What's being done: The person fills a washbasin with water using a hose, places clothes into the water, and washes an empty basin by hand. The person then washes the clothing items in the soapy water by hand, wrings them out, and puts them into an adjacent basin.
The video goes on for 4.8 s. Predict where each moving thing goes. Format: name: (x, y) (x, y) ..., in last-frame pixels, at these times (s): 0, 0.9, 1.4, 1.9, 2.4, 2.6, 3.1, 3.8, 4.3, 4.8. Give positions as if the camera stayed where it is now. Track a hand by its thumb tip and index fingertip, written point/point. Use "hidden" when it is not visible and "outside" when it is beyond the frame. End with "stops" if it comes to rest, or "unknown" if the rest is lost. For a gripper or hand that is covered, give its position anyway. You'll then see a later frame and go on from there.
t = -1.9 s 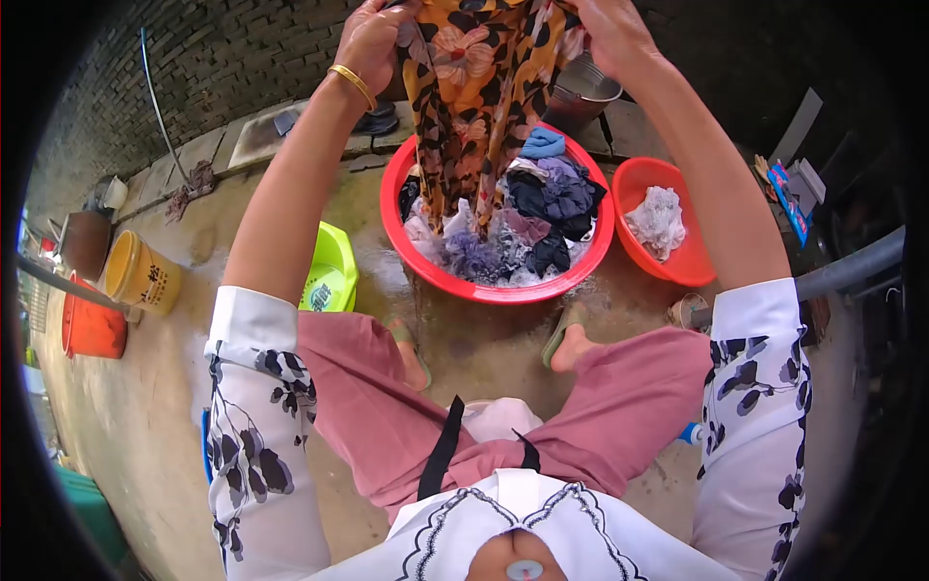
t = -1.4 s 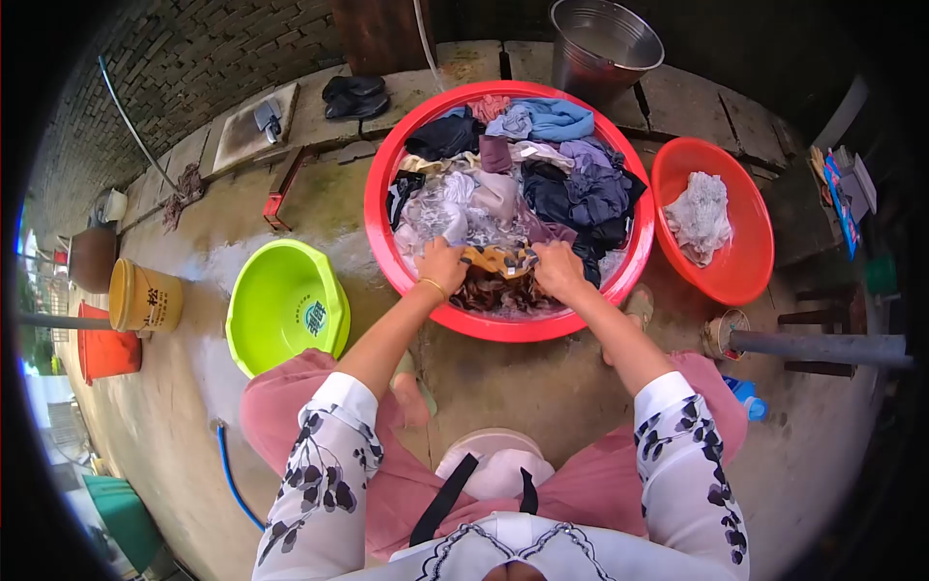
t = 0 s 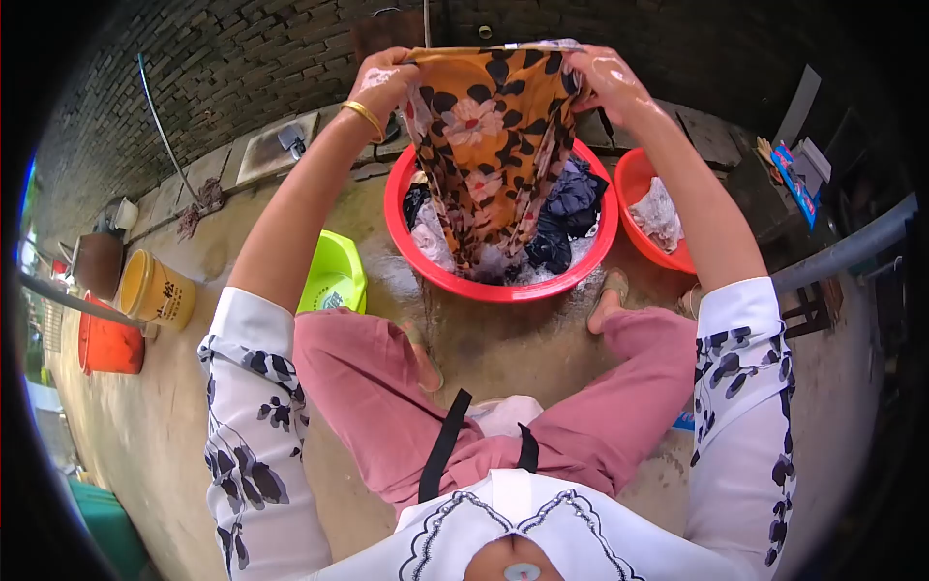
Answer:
orange and black floral garment: (483, 145) (494, 262) (495, 267) (487, 228) (477, 120) (515, 161) (484, 211) (482, 235) (485, 218) (488, 229)
left hand: (431, 66)/(432, 66) (487, 264)/(488, 254) (491, 254)/(483, 253) (458, 219)/(454, 190) (485, 195)/(477, 180) (457, 169)/(458, 160) (483, 200)/(478, 168) (463, 230)/(480, 256) (463, 215)/(480, 209) (464, 207)/(465, 199)
right hand: (565, 56)/(560, 64) (508, 259)/(508, 250) (500, 248)/(501, 239) (492, 209)/(484, 201) (513, 45)/(498, 23) (605, 155)/(598, 143) (492, 218)/(497, 191) (499, 227)/(501, 212) (470, 235)/(479, 206) (515, 214)/(523, 219)

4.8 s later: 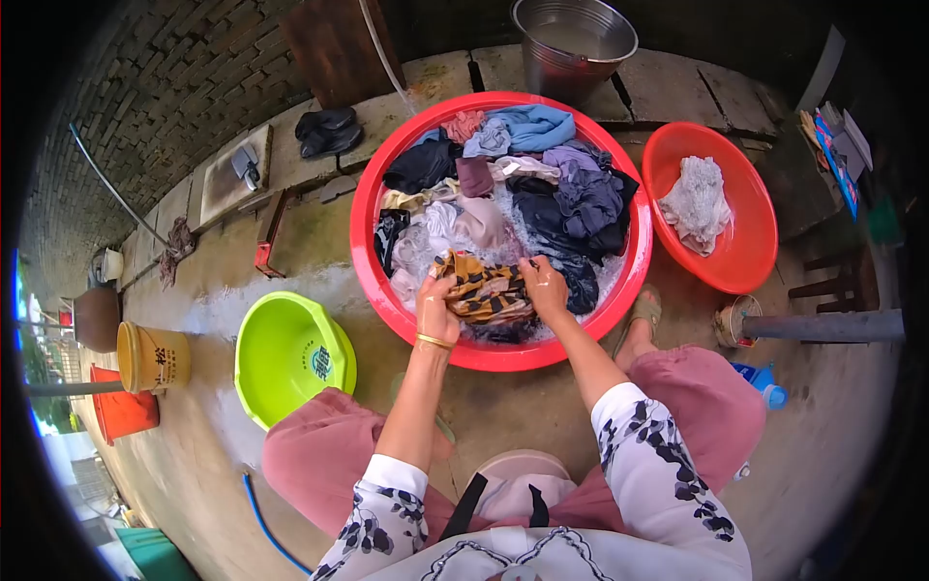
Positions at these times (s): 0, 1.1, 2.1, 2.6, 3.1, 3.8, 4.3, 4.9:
orange and black floral garment: (486, 290) (507, 292) (512, 254) (497, 248) (677, 184) (707, 233) stops
pale pink floral garment: (524, 168) (524, 168) (524, 168) (524, 168) (524, 168) (509, 173) (489, 91) (468, 295)
left hand: (449, 281)/(449, 262) (455, 296)/(481, 280) (537, 292)/(538, 273) (535, 310)/(506, 265) (516, 290)/(479, 238) (458, 300)/(446, 263) (441, 295)/(424, 259) (417, 299)/(402, 281)
right hand: (522, 264)/(532, 264) (549, 367)/(536, 326) (509, 225)/(516, 211) (496, 256)/(506, 241) (702, 173)/(712, 158) (506, 176)/(522, 168) outside (510, 262)/(517, 265)

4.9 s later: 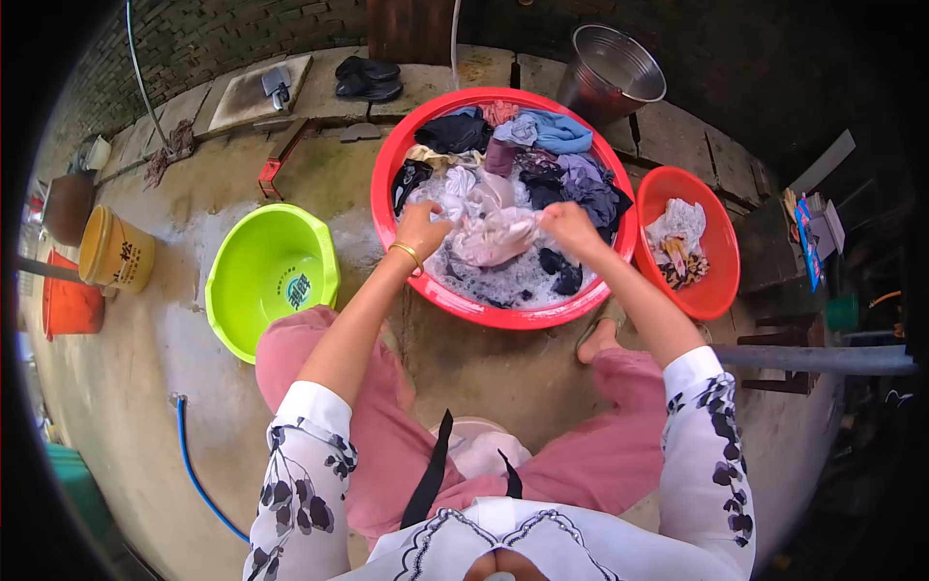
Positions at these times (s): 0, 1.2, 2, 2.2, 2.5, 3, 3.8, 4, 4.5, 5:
pale pink floral garment: (495, 235) (529, 240) (515, 242) (524, 245) (539, 239) (502, 225) (499, 196) (531, 208) (546, 212) (649, 236)
left hand: (449, 227)/(437, 210) (480, 214)/(508, 209) (435, 188)/(432, 199) (400, 179)/(405, 189) (399, 138)/(408, 149) (506, 300)/(508, 298) (502, 229)/(500, 231) (496, 216)/(494, 204) (431, 146)/(435, 140) (519, 23)/(525, 1)
right hand: (539, 216)/(542, 222) (536, 249)/(542, 229) (595, 239)/(578, 245) (639, 237)/(623, 235) (651, 235)/(633, 228) (557, 285)/(554, 280) (565, 230)/(561, 221) (575, 202)/(571, 198) (633, 156)/(626, 152) (748, 126)/(739, 112)

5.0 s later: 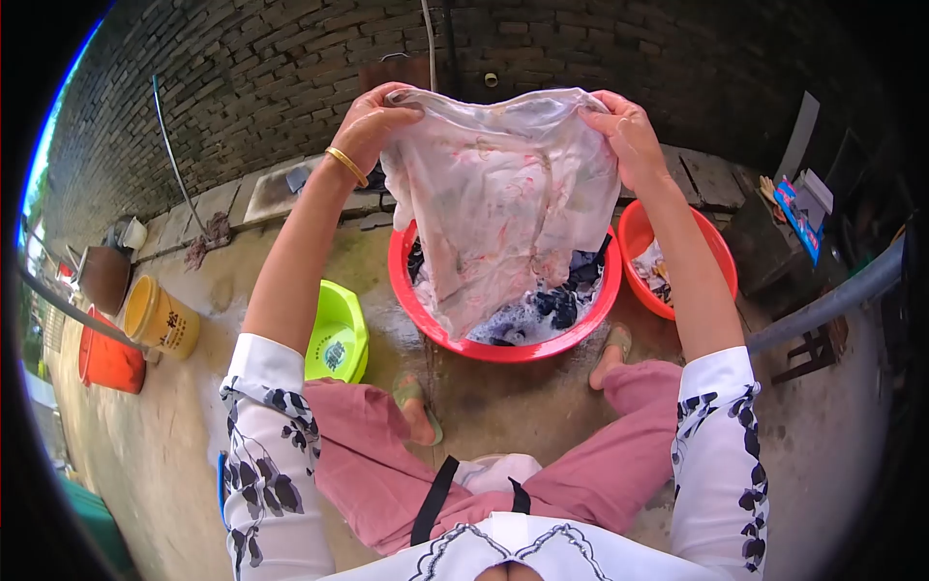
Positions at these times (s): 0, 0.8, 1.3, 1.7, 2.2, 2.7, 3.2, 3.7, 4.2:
pale pink floral garment: (498, 200) (499, 315) (496, 308) (494, 262) (526, 215) (503, 294) (498, 324) (497, 285) (477, 217)
left hand: (419, 117)/(423, 102) (491, 323)/(486, 306) (488, 309)/(483, 309) (453, 226)/(456, 225) (463, 104)/(461, 99) (483, 302)/(478, 286) (487, 335)/(487, 326) (498, 286)/(497, 285) (473, 295)/(452, 239)
right hand: (582, 114)/(575, 109) (509, 316)/(503, 299) (507, 311)/(505, 309) (544, 221)/(540, 229) (631, 110)/(620, 113) (522, 297)/(526, 284) (503, 332)/(502, 327) (495, 293)/(492, 282) (479, 135)/(475, 133)

